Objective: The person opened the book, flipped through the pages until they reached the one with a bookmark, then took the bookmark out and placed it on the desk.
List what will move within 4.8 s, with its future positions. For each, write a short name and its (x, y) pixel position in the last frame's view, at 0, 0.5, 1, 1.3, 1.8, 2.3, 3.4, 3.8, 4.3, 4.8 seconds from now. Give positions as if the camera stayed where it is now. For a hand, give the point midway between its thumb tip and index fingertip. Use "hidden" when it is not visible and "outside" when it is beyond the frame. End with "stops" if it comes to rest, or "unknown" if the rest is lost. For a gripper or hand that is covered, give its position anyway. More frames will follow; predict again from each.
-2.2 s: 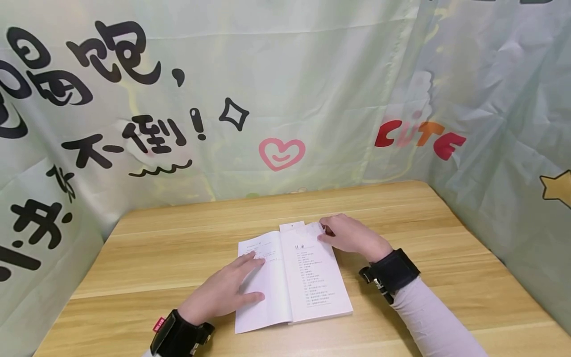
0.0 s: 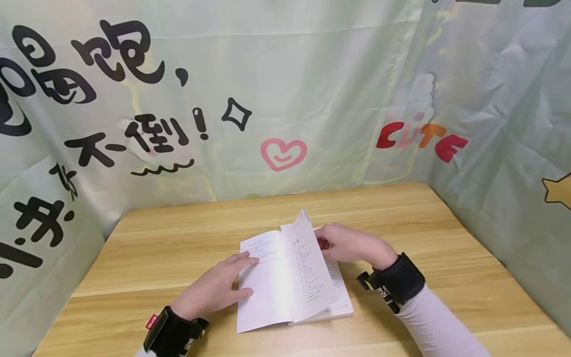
left hand: (259, 278) (258, 276) (256, 274) (253, 273) (251, 269) (243, 257) (259, 258) (264, 269) (265, 274) (266, 276)
right hand: (319, 254) (312, 258) (307, 260) (303, 265) (293, 269) (290, 273) (284, 279) (282, 284) stops

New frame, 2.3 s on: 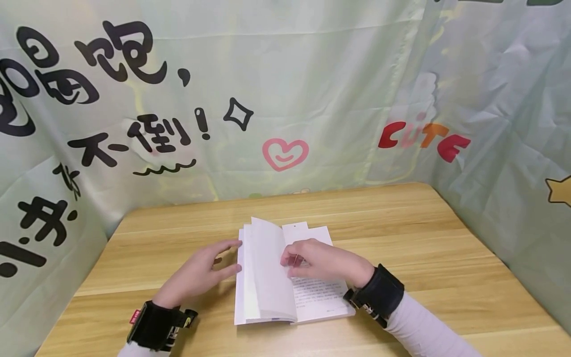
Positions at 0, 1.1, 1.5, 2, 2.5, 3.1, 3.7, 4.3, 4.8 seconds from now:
left hand: (245, 257) (260, 258) (266, 268) (267, 274) (267, 276) (267, 281) stops
right hand: (291, 273) (285, 279) (284, 284) (282, 287) (283, 288) (283, 285) (300, 257) (317, 244) (321, 239)

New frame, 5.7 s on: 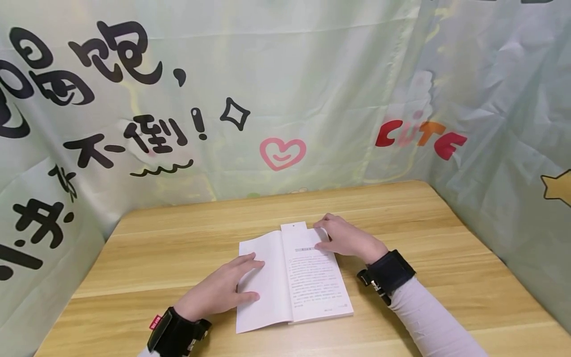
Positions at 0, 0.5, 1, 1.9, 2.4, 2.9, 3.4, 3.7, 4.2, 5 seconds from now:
right hand: (319, 239) (321, 238) (322, 234) (326, 239) (322, 236) (317, 231) (314, 237) (312, 241) (308, 248) (298, 259)

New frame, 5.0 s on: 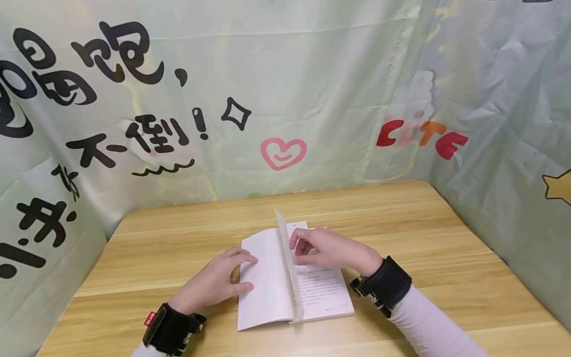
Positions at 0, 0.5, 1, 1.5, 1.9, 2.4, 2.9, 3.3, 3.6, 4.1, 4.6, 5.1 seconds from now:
left hand: (259, 276) (257, 267) (255, 256) (258, 257) (262, 262) (264, 271) (267, 277) stops
right hand: (298, 259) (294, 261) (289, 264) (284, 270) (282, 274) (283, 282) (283, 281) (286, 277) (294, 268) (311, 248) (319, 240) (321, 237)

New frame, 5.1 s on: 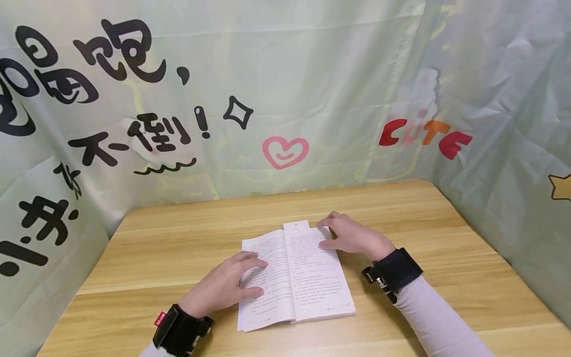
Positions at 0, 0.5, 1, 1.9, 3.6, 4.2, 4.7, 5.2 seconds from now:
right hand: (323, 237) (323, 237) (326, 235) (330, 236) (325, 239) (315, 246) (306, 258) (298, 265)

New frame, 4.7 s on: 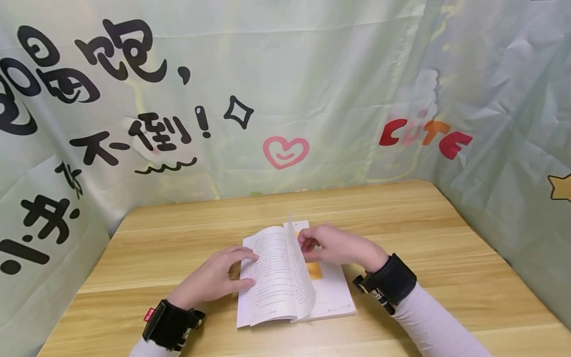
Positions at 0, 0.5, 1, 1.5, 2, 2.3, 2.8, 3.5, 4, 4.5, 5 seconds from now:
left hand: (260, 273) (258, 270) (252, 260) (248, 249) (262, 269) (266, 277) stops
right hand: (306, 257) (298, 264) (293, 268) (289, 270) (286, 274) (285, 275) (284, 277) (283, 278) (286, 272) (308, 237) (317, 225)

